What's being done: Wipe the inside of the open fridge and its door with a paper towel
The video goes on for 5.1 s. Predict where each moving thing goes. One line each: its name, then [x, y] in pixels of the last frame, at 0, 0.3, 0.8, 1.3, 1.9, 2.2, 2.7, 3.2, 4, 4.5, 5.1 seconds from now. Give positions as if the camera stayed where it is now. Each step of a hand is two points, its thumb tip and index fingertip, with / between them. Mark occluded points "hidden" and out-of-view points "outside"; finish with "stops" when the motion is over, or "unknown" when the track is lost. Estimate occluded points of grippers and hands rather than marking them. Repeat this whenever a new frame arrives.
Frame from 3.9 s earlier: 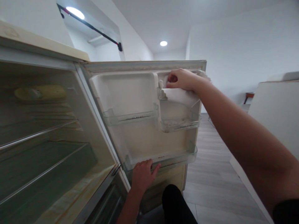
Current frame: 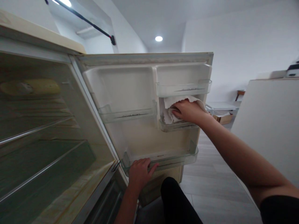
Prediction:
white paper towel: [178, 106] [183, 112] [180, 108] [178, 116] [172, 122] [174, 121] [166, 120] [190, 120] [172, 127] [135, 132] [145, 134]
left hand: [157, 164]/[149, 168] [157, 164]/[150, 168] [157, 164]/[149, 168] [156, 164]/[149, 168] [157, 163]/[150, 167] [157, 165]/[149, 169] [157, 163]/[150, 166] [158, 159]/[152, 163] [159, 158]/[152, 162] [158, 161]/[151, 164] [157, 163]/[151, 166]
right hand: [174, 111]/[174, 108] [179, 110]/[179, 105] [162, 114]/[162, 114] [163, 131]/[163, 124] [170, 133]/[163, 125] [167, 140]/[159, 130] [164, 125]/[162, 124] [194, 120]/[189, 112] [165, 136]/[162, 123] [127, 139]/[119, 128] [140, 142]/[133, 129]

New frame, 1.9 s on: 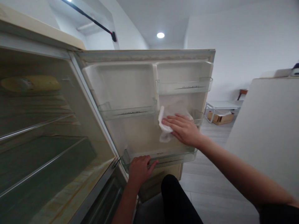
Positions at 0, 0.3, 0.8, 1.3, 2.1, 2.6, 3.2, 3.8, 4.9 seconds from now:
white paper towel: [172, 120] [174, 120] [166, 119] [190, 118] [171, 126] [135, 130] [145, 132] [175, 137] [152, 141]
right hand: [169, 131]/[162, 123] [166, 138]/[158, 129] [164, 123]/[161, 122] [194, 118]/[189, 111] [165, 134]/[162, 122] [127, 136]/[119, 126] [140, 140]/[133, 126] [178, 133]/[167, 131] [158, 147]/[145, 138]

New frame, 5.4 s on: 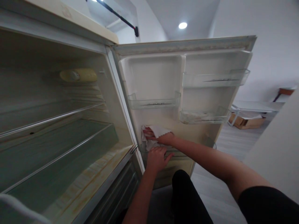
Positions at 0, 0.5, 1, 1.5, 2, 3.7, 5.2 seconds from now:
white paper towel: [153, 136] [184, 142] [182, 138] [189, 141] [196, 144] [184, 148] hidden
left hand: [172, 154]/[166, 155] [171, 157]/[164, 157] [158, 156]/[155, 149] [151, 159]/[149, 148] [151, 159]/[147, 147] [159, 155]/[155, 148] [157, 155]/[154, 148]
right hand: [159, 138]/[147, 139] [182, 147]/[174, 142] [185, 144]/[180, 144] unknown

